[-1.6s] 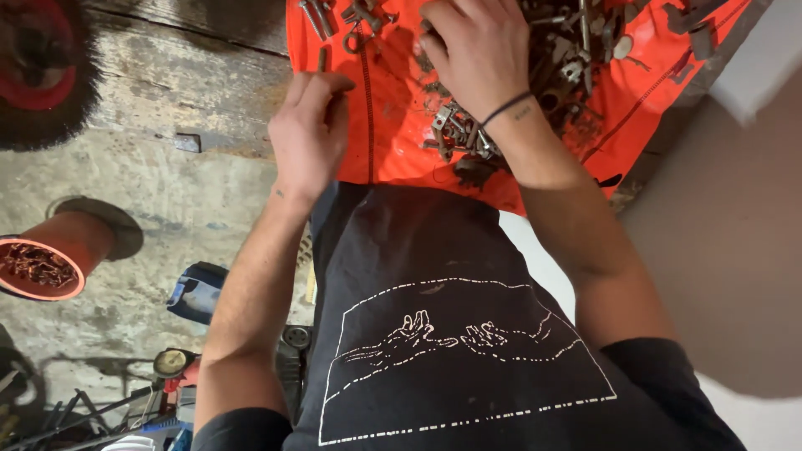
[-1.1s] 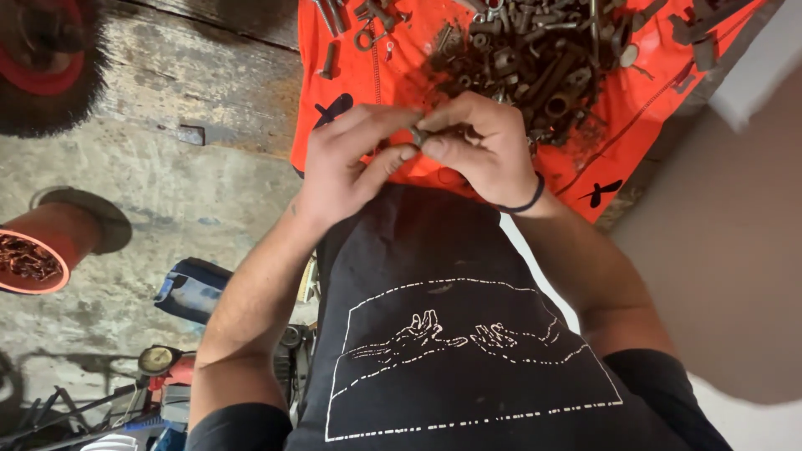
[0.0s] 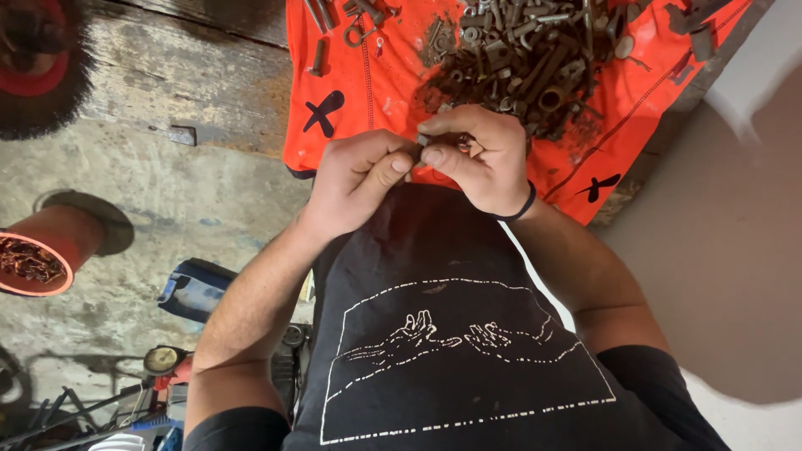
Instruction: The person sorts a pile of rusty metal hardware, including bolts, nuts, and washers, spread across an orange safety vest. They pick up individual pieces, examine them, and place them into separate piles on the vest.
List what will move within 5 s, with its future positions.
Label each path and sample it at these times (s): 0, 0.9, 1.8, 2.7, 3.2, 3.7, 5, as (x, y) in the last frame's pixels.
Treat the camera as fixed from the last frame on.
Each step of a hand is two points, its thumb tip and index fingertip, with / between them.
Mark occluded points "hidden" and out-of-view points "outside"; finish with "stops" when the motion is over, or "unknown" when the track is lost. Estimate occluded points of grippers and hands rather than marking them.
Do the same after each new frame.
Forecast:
short rusty hex bolt: (420, 147) (353, 87) (344, 81) (330, 83) (321, 84) stops
left hand: (410, 160)/(410, 161) (352, 99)/(345, 86) (332, 105)/(328, 89) (398, 64)/(403, 1) (347, 87)/(330, 30) (369, 133)/(369, 113) (408, 156)/(418, 140)
right hand: (428, 151)/(429, 127) (431, 127)/(437, 119) (476, 48)/(485, 47) (444, 124)/(453, 121) (474, 58)/(477, 35) (449, 19)/outside (427, 164)/(440, 145)

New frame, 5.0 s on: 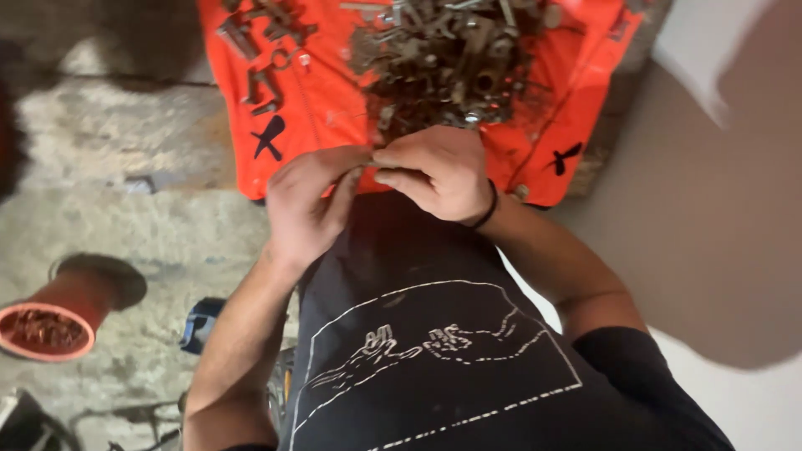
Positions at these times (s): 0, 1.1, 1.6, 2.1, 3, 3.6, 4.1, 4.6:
small rusty metal pin: (373, 162) hidden outside stops
left hand: (358, 172)/(362, 156) (365, 164)/(364, 147) (357, 170)/(354, 152) (361, 166)/(362, 151) (355, 171)/(352, 150) (351, 165)/(346, 147) (350, 149)/(332, 92) (285, 128)/(270, 102)
right hand: (379, 176)/(385, 156) (576, 36)/(585, 30) unknown

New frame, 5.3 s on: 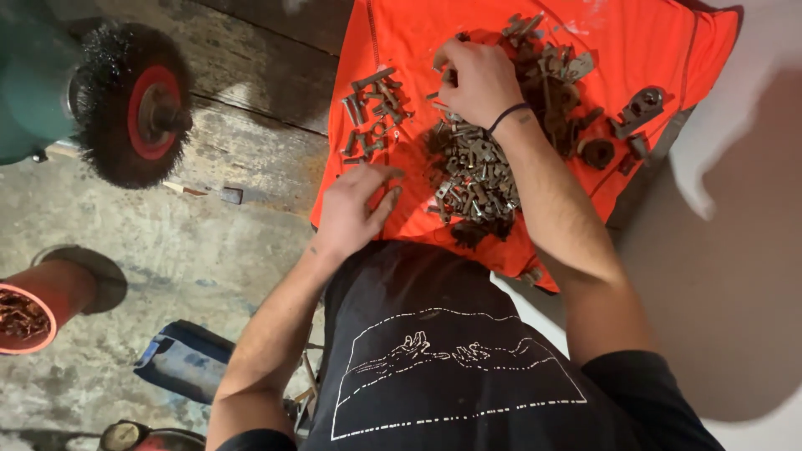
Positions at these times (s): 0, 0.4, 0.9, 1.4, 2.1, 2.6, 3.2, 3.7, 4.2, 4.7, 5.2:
rusty bolt: hidden (408, 124) (383, 154) stops
small threaded fastener: hidden hidden hidden (378, 173) (420, 212) (591, 172) (602, 171) (611, 170) stops
thick rusty bolt: hidden hidden hidden hidden hidden hidden hidden (463, 131) (421, 171) (333, 126) hidden
left hand: (394, 191)/(398, 175) (380, 187)/(382, 173) (361, 207)/(359, 189) (378, 193)/(365, 157) (410, 222)/(418, 225) (423, 238)/(426, 211) (401, 213)/(403, 190) (346, 189)/(344, 166) (395, 193)/(392, 147) (328, 140)/(328, 120) (315, 155)/(313, 143)
right hand: (450, 82)/(445, 63) (408, 142)/(395, 123) (386, 102)/(400, 98) (393, 172)/(394, 158) (418, 218)/(421, 193) (588, 170)/(595, 159) (570, 164)/(576, 149) (470, 141)/(472, 121) (437, 174)/(439, 163) (450, 134)/(453, 112) (456, 110)/(452, 101)

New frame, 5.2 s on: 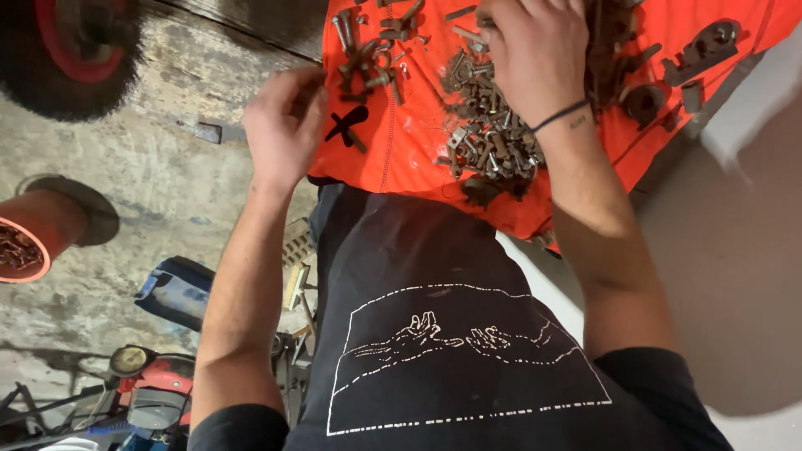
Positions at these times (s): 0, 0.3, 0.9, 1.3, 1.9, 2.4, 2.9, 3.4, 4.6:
rusty hex bolt: hidden hidden hidden hidden hidden (485, 83) (486, 135) (394, 125) hidden
left hand: (320, 90)/(318, 74) (318, 96)/(316, 81) (346, 106)/(351, 91) (422, 55)/(426, 42) (478, 85)/(484, 68) (472, 95)/(480, 83) (476, 135)/(480, 119) (397, 135)/(402, 122) (377, 117)/(375, 103)
right hand: (494, 36)/(492, 23) (408, 72)/(391, 49) (501, 138)/(502, 125) (467, 122)/(478, 82) (484, 110)/(498, 75) (493, 111)/(505, 80) (501, 137)/(497, 121) (459, 149)/(463, 123) (474, 121)/(482, 78)

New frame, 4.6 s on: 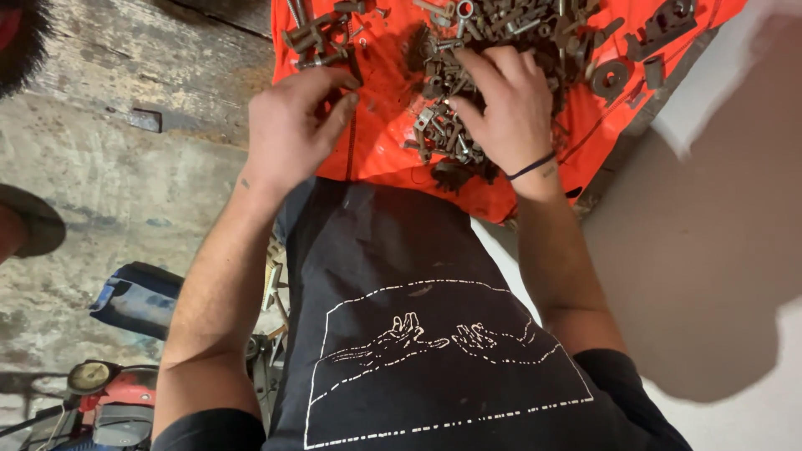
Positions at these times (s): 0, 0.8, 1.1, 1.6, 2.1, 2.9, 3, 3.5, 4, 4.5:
rusty bolt with nut: hidden (445, 160) (446, 165) (438, 170) (448, 162) (431, 170) (438, 172) (437, 177) (440, 178) (443, 182)
left hand: (350, 97)/(347, 81) (431, 175)/(425, 151) (430, 176)/(426, 153) (419, 159)/(412, 174) (419, 156)/(395, 188) (407, 143)/(390, 191) (417, 156)/(406, 188) (426, 192)/(410, 173) (424, 190)/(416, 169) (424, 193)/(425, 170)
right hand: (453, 101)/(462, 55) (441, 168)/(464, 144) (451, 177)/(459, 148) (420, 178)/(443, 152) (443, 169)/(451, 147) (434, 166)/(449, 166) (430, 185)/(456, 158) (449, 147)/(454, 196) (450, 167)/(450, 186) (450, 161)/(467, 207)

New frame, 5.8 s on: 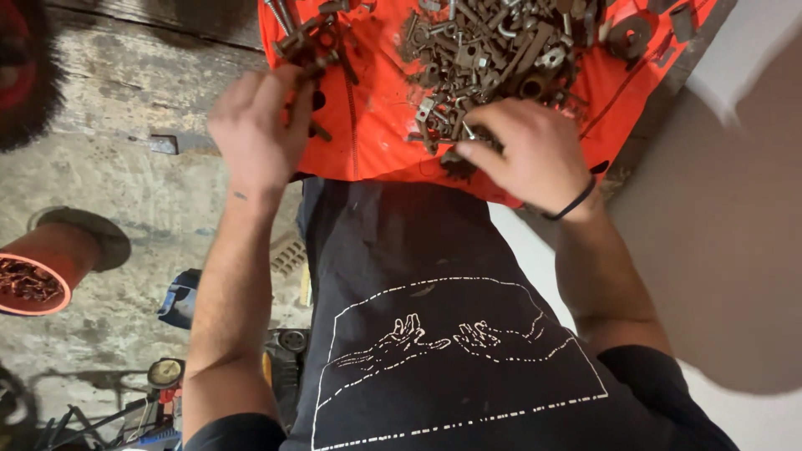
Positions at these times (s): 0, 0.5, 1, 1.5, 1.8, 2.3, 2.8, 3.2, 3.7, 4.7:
small bolt with washer: hidden hidden hidden hidden hidden hidden hidden hidden (447, 157) (429, 181)
left hand: (307, 87)/(297, 77) (285, 80)/(279, 57) (403, 147)/(410, 111) (324, 85)/(323, 46) (330, 89)/(331, 54) (435, 104)/(447, 75) (399, 140)/(399, 126) (401, 138)/(402, 125) (428, 181)/(426, 158) (415, 195)/(412, 180)
right hand: (461, 146)/(474, 123) (497, 98)/(500, 66) (471, 122)/(480, 113) (480, 80)/(487, 60) (470, 80)/(478, 48) (504, 102)/(499, 86) (438, 82)/(452, 78) (432, 81)/(439, 72) (464, 159)/(460, 142) (436, 187)/(442, 169)

